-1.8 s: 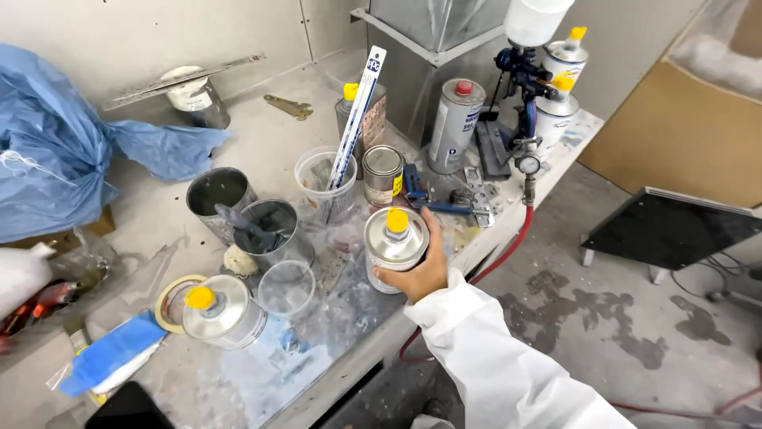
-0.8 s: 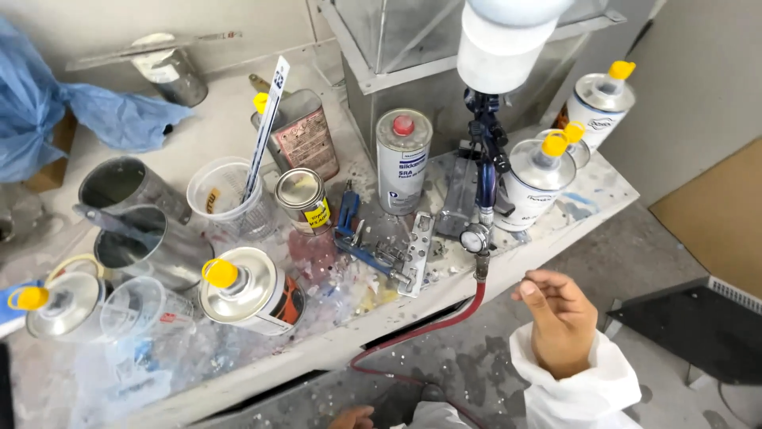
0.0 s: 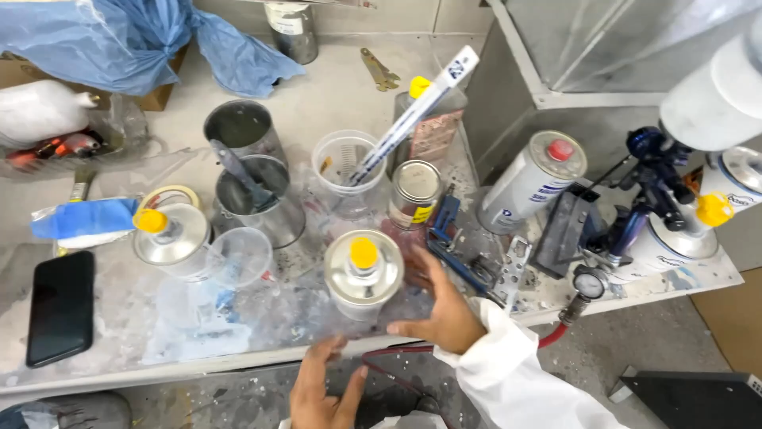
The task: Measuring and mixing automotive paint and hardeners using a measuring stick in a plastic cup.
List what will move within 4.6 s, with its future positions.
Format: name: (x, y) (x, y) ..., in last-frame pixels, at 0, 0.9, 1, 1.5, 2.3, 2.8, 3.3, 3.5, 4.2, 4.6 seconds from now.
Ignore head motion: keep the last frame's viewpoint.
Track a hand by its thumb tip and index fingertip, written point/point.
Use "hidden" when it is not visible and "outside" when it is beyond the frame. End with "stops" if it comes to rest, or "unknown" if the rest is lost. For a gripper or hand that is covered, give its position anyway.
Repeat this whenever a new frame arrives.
clear plastic mixing cup: (349, 170) (353, 185) (369, 200) (396, 231) (418, 242) (415, 236) stops
white and blue PPG measuring stick: (412, 117) (403, 159) (412, 174) (464, 183) (455, 161) (436, 148) (442, 145) (446, 145) stops
left hand: (362, 374)/(341, 341) (310, 381)/(292, 363) (337, 388)/(334, 369) (415, 319)/(368, 273) (432, 287)/(382, 236) (409, 375)/(378, 317) (340, 395)/(330, 367) (345, 396)/(339, 369) stops
right hand: (390, 334)/(413, 246) (390, 201)/(391, 184) (403, 220)/(403, 198) (430, 218)/(440, 212) (431, 189)/(435, 178) (426, 199)/(426, 182) (429, 195)/(434, 185) (432, 196)/(438, 183) (430, 201)/(439, 157) (430, 202)/(449, 151)

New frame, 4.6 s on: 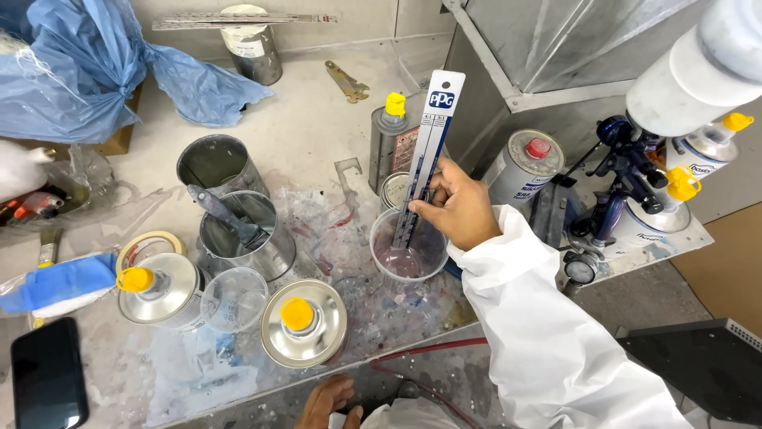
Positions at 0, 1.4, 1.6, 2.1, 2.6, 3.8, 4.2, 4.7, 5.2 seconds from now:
round silver metal can: (304, 324) (304, 338) (305, 340) (310, 347) (313, 348) (321, 337) (298, 335) stops
yellow plastic cap: (296, 313) (298, 328) (300, 332) (304, 342) (312, 339) (319, 329) (319, 325) (327, 319) (321, 323)
left hand: (358, 409)/(350, 386) (349, 368)/(276, 304) (345, 369)/(287, 299) (338, 379)/(292, 299) (340, 381)/(290, 303) (350, 373)/(292, 300) (345, 360)/(291, 297) unknown
right hand: (417, 211)/(429, 158) (248, 336)/(302, 314) (286, 324)/(272, 305) (303, 354)/(269, 320) (337, 363)/(277, 310) (320, 360)/(308, 281) (311, 339)/(312, 304) (321, 344)/(322, 305) (326, 353)/(306, 301)

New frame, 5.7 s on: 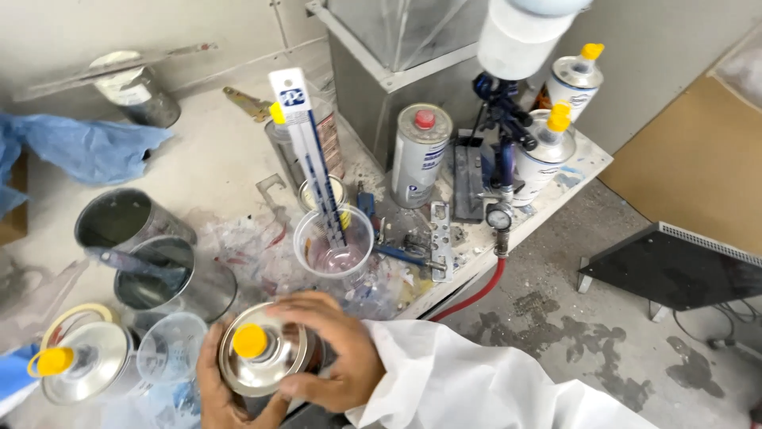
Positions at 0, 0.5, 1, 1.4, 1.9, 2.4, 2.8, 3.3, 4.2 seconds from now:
round silver metal can: (267, 352) (278, 350) (284, 343) (276, 341) (278, 350) stops
yellow plastic cap: (249, 341) (253, 341) (257, 337) (253, 355) outside (260, 415) (252, 408) (259, 409) (259, 408)
left hand: (282, 386)/(220, 329) (263, 360)/(256, 321) (296, 337)/(258, 320) (282, 363)/(255, 348) outside (278, 415)/(264, 428) (245, 411)/(258, 412) (250, 406)/(263, 410) (251, 404)/(263, 408)
right hand: (285, 384)/(274, 312) (283, 400)/(298, 306) (283, 382)/(294, 298) (273, 378)/(282, 299) (282, 390)/(281, 306) (280, 387)/(281, 303) (276, 382)/(277, 303) stops

